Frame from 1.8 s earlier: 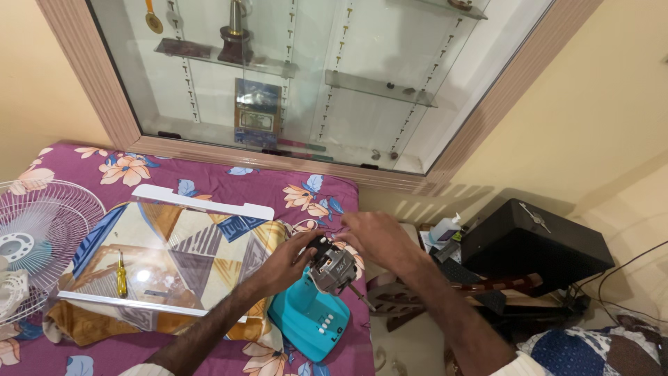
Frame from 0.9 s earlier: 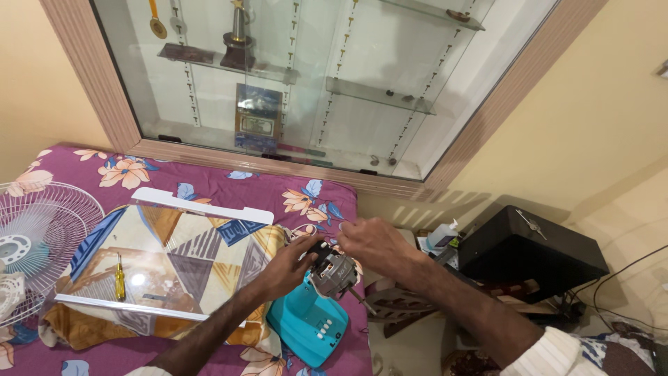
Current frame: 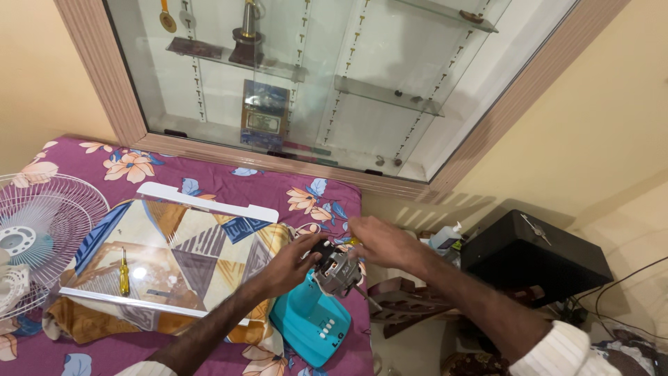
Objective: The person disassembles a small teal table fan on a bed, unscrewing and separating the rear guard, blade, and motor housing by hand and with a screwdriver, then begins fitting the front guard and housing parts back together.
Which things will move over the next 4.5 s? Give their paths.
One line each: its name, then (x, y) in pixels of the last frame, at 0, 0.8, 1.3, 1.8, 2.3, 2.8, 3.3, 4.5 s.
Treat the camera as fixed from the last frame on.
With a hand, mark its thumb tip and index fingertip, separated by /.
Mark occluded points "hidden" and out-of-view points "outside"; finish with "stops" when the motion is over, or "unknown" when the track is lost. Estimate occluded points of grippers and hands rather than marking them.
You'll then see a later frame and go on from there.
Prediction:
yellow-handled screwdriver: (353, 241) (341, 240) (354, 241) (352, 242) (350, 242) (346, 242) (342, 242) (198, 221)
left hand: (320, 256)/(328, 236) (322, 254)/(330, 234) (323, 255)/(331, 236) (326, 260)/(336, 237) (323, 263)/(332, 240) (321, 264)/(331, 239) (321, 266)/(332, 240) (146, 268)/(147, 257)
right hand: (347, 254)/(356, 236) (361, 244)/(357, 236) (349, 254)/(360, 232) (361, 255)/(361, 250) (347, 243)/(362, 251) (357, 250)/(353, 241) (343, 243)/(355, 238) (196, 230)/(208, 229)

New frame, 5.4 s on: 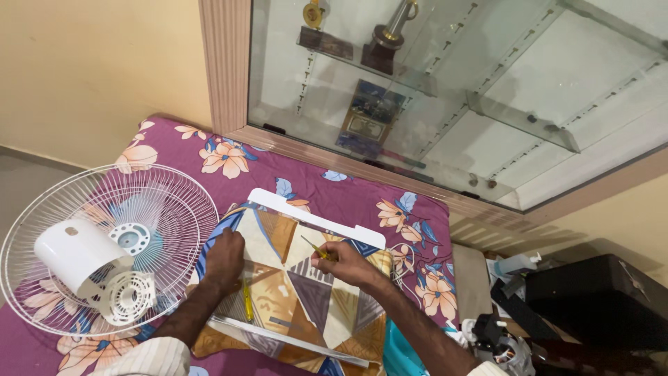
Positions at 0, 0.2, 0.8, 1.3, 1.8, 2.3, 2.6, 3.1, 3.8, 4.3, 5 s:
yellow-handled screwdriver: (320, 253) (329, 256) (390, 263) (499, 284) (505, 287) (504, 288) (494, 306) (485, 299) (500, 288) (522, 313) (513, 314)
left hand: (241, 273)/(236, 242) (240, 256)/(238, 248) (368, 268)/(362, 268) (486, 317)/(491, 310) (496, 319)/(505, 314) (480, 305)/(474, 293) (467, 321)/(466, 297) (465, 317)/(466, 305) (472, 320)/(467, 301) (471, 319)/(474, 293) (470, 320)/(473, 295)
right hand: (312, 263)/(314, 261) (318, 266)/(318, 262) (377, 266)/(373, 273) (483, 299)/(477, 300) (490, 302)/(485, 300) (490, 308)/(478, 300) (489, 316)/(490, 296) (486, 308)/(480, 290) (489, 311)/(488, 290) (526, 320)/(521, 305) (523, 319)/(515, 305)

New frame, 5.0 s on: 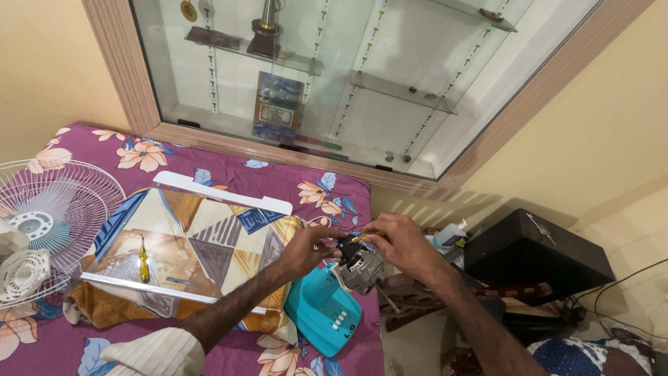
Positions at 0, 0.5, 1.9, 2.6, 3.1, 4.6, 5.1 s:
right hand: (365, 239)/(363, 230) (350, 243)/(368, 230) (356, 251)/(366, 228) (355, 251)/(370, 229) (362, 251)/(359, 240) (350, 242)/(366, 241) (368, 249)/(361, 239)

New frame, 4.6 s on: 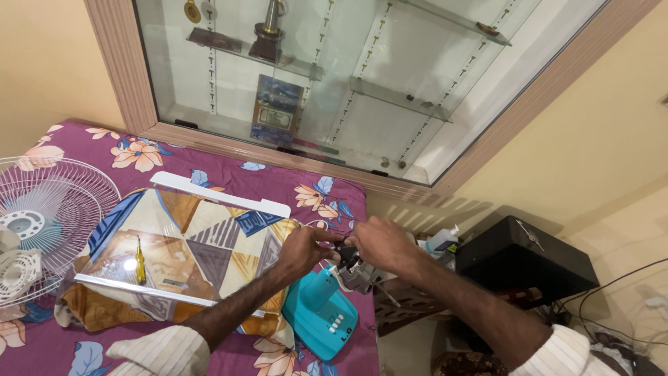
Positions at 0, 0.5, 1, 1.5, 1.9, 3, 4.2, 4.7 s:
teal table fan body with exposed motor: (331, 299) (330, 297) (330, 296) (333, 297) (342, 301) (311, 264) (266, 245) (271, 241)
left hand: (337, 259)/(342, 238) (337, 258)/(341, 237) (336, 258)/(341, 239) (341, 257)/(343, 233) (350, 297)/(377, 242) (249, 258)/(248, 211) (178, 253)/(184, 223) (154, 270)/(154, 239)
right hand: (348, 244)/(364, 243) (366, 251)/(359, 241) (349, 254)/(354, 248) (352, 235)/(362, 253) (400, 253)/(399, 261) (295, 277)/(303, 254) (267, 265)/(270, 241) (266, 258)/(270, 231)

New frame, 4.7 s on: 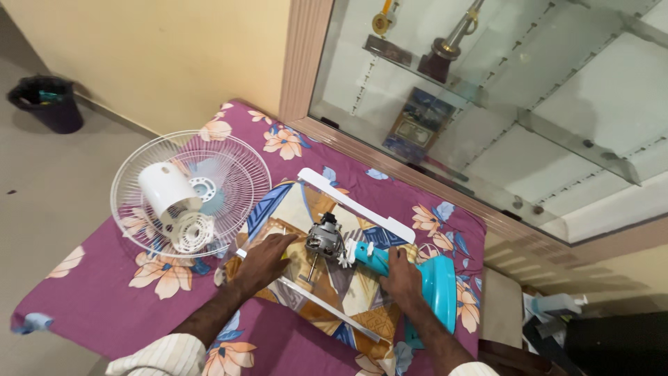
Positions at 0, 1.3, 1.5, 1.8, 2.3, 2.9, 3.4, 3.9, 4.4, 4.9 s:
white plastic motor cover: (169, 192) (164, 182) (164, 181) (166, 183) (191, 166) (290, 203) (264, 188) (265, 190) (243, 178) (205, 193)
small white oscillation knob: hidden hidden hidden hidden hidden hidden hidden hidden (333, 193) (309, 212)
left hand: (289, 263)/(295, 236) (167, 222)/(206, 196) (170, 214)/(209, 191) (170, 215)/(210, 192) (194, 192)/(232, 175) (289, 235)/(314, 197) (267, 212)/(278, 175) (264, 212)/(278, 178) (238, 205)/(255, 166) (194, 221)/(229, 188)
right hand: (382, 280)/(391, 254) (273, 229)/(285, 225) (278, 232)/(289, 224) (286, 229)/(290, 220) (371, 260)/(365, 239) (353, 269)/(355, 245) (351, 270)/(353, 245) (343, 223)/(334, 211) (333, 198)/(333, 191) (307, 213)/(308, 209)

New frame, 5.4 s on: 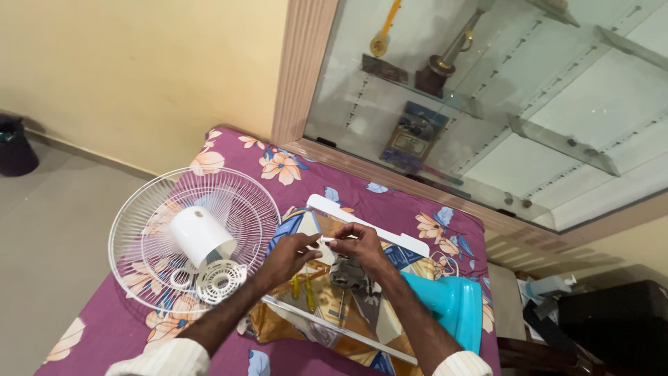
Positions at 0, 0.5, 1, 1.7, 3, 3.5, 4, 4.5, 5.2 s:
small white oscillation knob: (325, 241) (331, 245) (332, 248) (334, 249) (333, 254) stops
left hand: (320, 254)/(321, 235) (324, 245)/(324, 237) (323, 248)/(323, 241) (328, 245)/(327, 240) (329, 251)/(322, 260) (322, 265)/(330, 250) (324, 262)/(331, 258) (331, 257)/(335, 235) (323, 250)/(321, 256)
right hand: (334, 243)/(337, 235) (356, 245)/(357, 233) (353, 262)/(352, 245) stops

